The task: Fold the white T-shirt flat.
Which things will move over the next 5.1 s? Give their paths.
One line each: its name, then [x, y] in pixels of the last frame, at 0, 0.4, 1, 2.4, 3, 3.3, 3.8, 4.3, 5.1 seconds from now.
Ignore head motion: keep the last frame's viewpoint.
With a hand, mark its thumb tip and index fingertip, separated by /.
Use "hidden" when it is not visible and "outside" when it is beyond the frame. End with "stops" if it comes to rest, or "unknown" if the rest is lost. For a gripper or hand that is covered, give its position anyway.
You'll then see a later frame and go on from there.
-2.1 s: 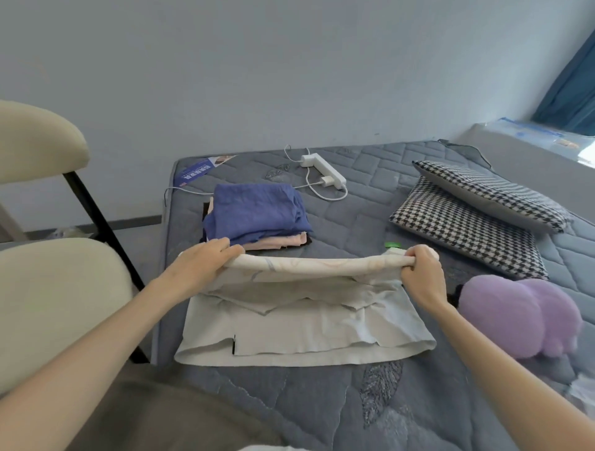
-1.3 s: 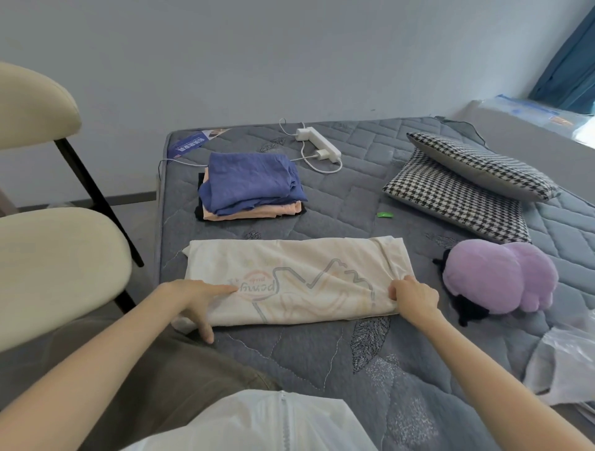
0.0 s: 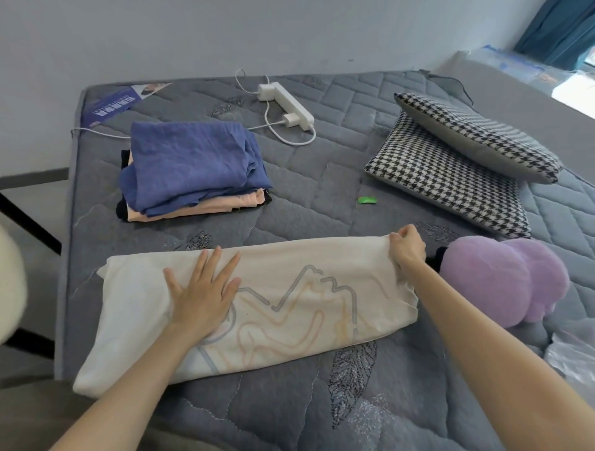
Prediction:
white printed T-shirt: [256, 307] [253, 305] [251, 308] [258, 306] [275, 305] [261, 311] [232, 300] [220, 291] [289, 290]
left hand: [235, 277]/[237, 252] [232, 280]/[232, 255] [223, 289]/[222, 261] [168, 279]/[159, 248] [128, 304]/[103, 312] [139, 311]/[127, 324] [105, 293]/[104, 289] [108, 250]/[114, 234] [258, 352]/[270, 281]
right hand: [396, 234]/[397, 239] [399, 256]/[401, 276] [390, 271]/[391, 260] [302, 279]/[297, 255] [139, 276]/[151, 245] [121, 283]/[151, 261] [110, 241]/[137, 237] [145, 189]/[146, 193] [297, 218]/[297, 241]

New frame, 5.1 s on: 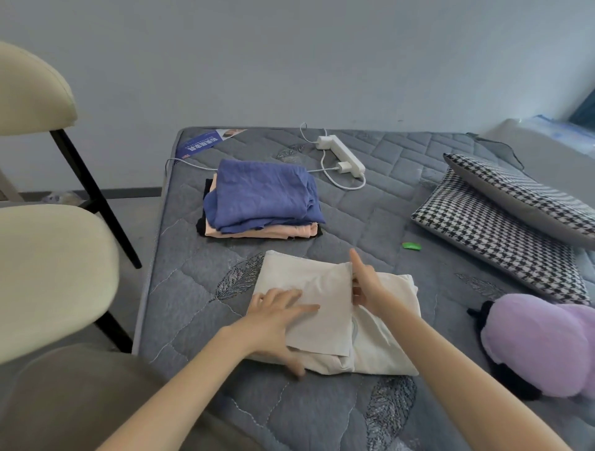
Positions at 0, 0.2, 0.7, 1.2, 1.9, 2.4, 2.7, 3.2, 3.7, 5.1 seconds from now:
white printed T-shirt: [335, 316] [334, 316] [332, 316] [319, 312] [330, 310] [329, 314] [331, 313] [332, 313] [328, 312] [291, 298]
left hand: [303, 368]/[319, 304] [287, 362]/[305, 308] [269, 345]/[296, 302] [213, 330]/[250, 287] [259, 331]/[268, 294] [238, 323]/[270, 293] [247, 346]/[269, 304] [268, 302]/[263, 275] [250, 297]/[239, 279] [317, 296]/[320, 272]
right hand: [348, 252]/[344, 274] [327, 268]/[334, 279] [326, 266]/[326, 262] [293, 245]/[305, 242] [308, 270]/[317, 260] [297, 279]/[318, 254] [309, 289]/[325, 260] [286, 283]/[286, 261] [292, 299]/[297, 270] [331, 257]/[315, 271]

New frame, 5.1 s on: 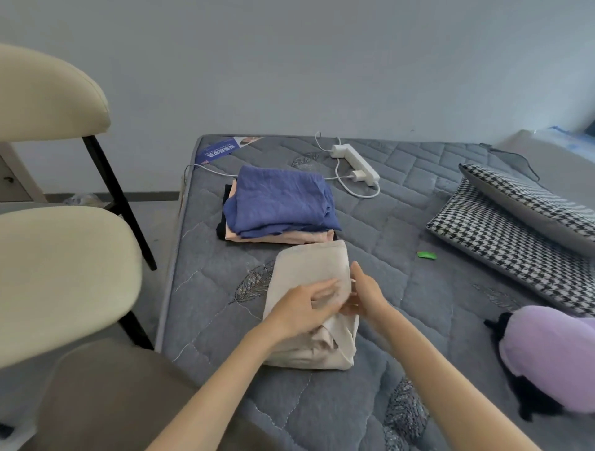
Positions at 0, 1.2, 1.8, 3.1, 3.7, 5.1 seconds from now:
white printed T-shirt: [311, 302] [321, 312] [318, 313] [287, 168] [278, 191] [279, 201]
left hand: [338, 301]/[341, 278] [303, 297]/[302, 272] [292, 289]/[280, 288] [264, 169]/[261, 167] [262, 201]/[258, 210] [255, 182]/[238, 177]
right hand: [350, 264]/[334, 277] [340, 292]/[355, 272] [343, 294]/[357, 276] [293, 136]/[285, 117] [275, 174]/[270, 158] [298, 184]/[326, 188]

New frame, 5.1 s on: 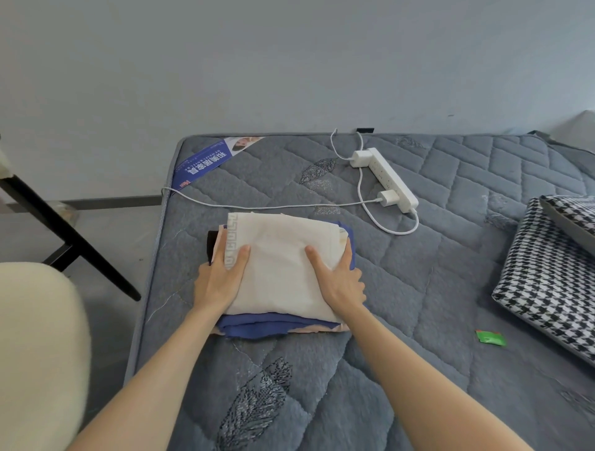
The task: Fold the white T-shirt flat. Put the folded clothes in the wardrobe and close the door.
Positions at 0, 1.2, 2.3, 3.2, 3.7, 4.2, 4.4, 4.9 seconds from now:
white printed T-shirt: [282, 267] [263, 336] hidden hidden hidden hidden hidden hidden
stack of folded blue, pink and black clothes: [282, 324] [266, 435] hidden hidden hidden hidden hidden hidden
left hand: [246, 244]/[223, 227] [202, 311]/[188, 298] unknown
right hand: [309, 245]/[349, 239] [304, 306]/[326, 284] unknown

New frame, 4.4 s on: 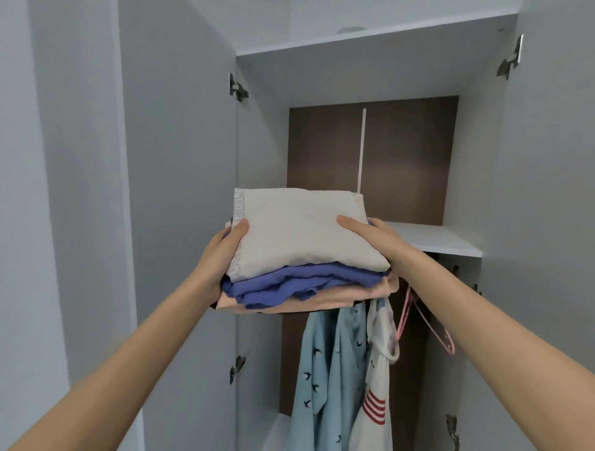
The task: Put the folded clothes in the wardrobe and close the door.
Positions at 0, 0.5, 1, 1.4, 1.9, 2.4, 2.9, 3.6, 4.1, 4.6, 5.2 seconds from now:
white printed T-shirt: [300, 231] [287, 183] [283, 183] [282, 200] [279, 199] [281, 199] stops
stack of folded blue, pink and black clothes: [303, 287] [290, 220] [287, 211] [287, 224] [287, 222] [281, 221] [282, 219] [283, 216] stops
left hand: [246, 221]/[255, 229] [249, 178]/[255, 183] [257, 179]/[259, 183] [259, 199]/[264, 204] [263, 201]/[255, 199] [267, 232]/[269, 200] [284, 224]/[286, 200] [297, 220]/[293, 199] [286, 209]/[285, 197] [279, 197]/[282, 186] [250, 229]/[251, 211]
right hand: [338, 215]/[345, 223] [311, 173]/[319, 180] [300, 176]/[306, 183] [297, 191]/[304, 199] [291, 198]/[287, 191] [299, 226]/[287, 202] [305, 219]/[295, 198] [308, 216]/[299, 197] [312, 204]/[306, 195] [313, 205]/[309, 195] [309, 250]/[305, 234]

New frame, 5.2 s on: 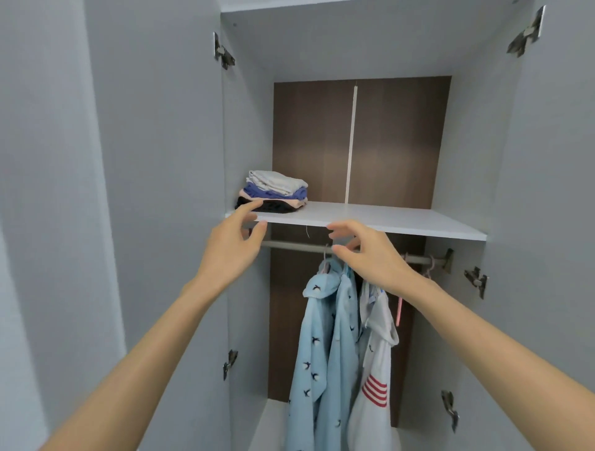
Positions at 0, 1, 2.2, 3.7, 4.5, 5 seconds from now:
plain gray wardrobe door: [167, 246] [135, 246] [267, 233] [277, 231] [267, 257] [267, 257]
gray wardrobe door with black handle: [541, 256] [541, 256] [541, 256] [541, 256] [541, 256] [544, 302]
left hand: [263, 219]/[263, 198] [86, 263]/[98, 220] [278, 253]/[304, 227] [307, 244]/[315, 220] [343, 277]/[344, 245] [510, 358]/[505, 307]
right hand: [333, 243]/[326, 224] [103, 299]/[140, 258] [314, 277]/[315, 264] [336, 263]/[334, 257] [400, 292]/[398, 272] outside

